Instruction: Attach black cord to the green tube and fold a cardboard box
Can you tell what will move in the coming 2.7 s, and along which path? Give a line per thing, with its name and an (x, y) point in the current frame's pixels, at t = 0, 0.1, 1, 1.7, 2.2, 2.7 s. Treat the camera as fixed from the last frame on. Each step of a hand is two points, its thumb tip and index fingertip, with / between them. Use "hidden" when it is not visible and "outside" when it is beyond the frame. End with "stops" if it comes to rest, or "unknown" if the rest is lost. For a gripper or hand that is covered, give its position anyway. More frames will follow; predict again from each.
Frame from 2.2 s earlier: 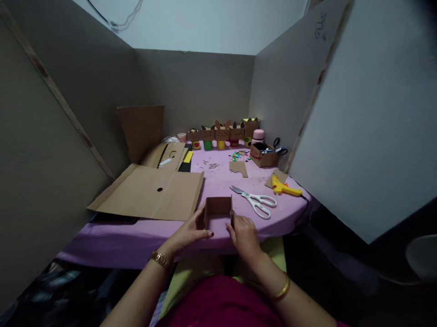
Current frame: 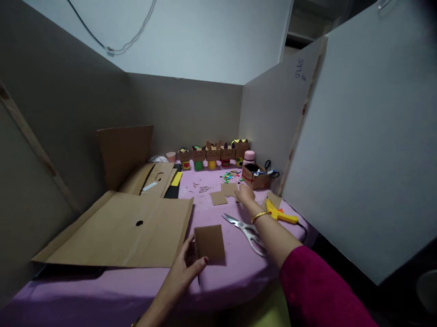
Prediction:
larger notched cardboard piece: (229, 190) (230, 189) (239, 239) (245, 250) (235, 249) (233, 255)
left hand: (205, 255)/(197, 231) (206, 256)/(198, 231) (209, 264)/(190, 234) (214, 271)/(195, 237) (214, 273)/(195, 236) (215, 275)/(196, 237)
right hand: (234, 191)/(236, 189) (236, 191)/(239, 189) (256, 242)/(252, 245) (257, 236)/(253, 235) (226, 220)/(225, 219) (235, 239)/(226, 227)

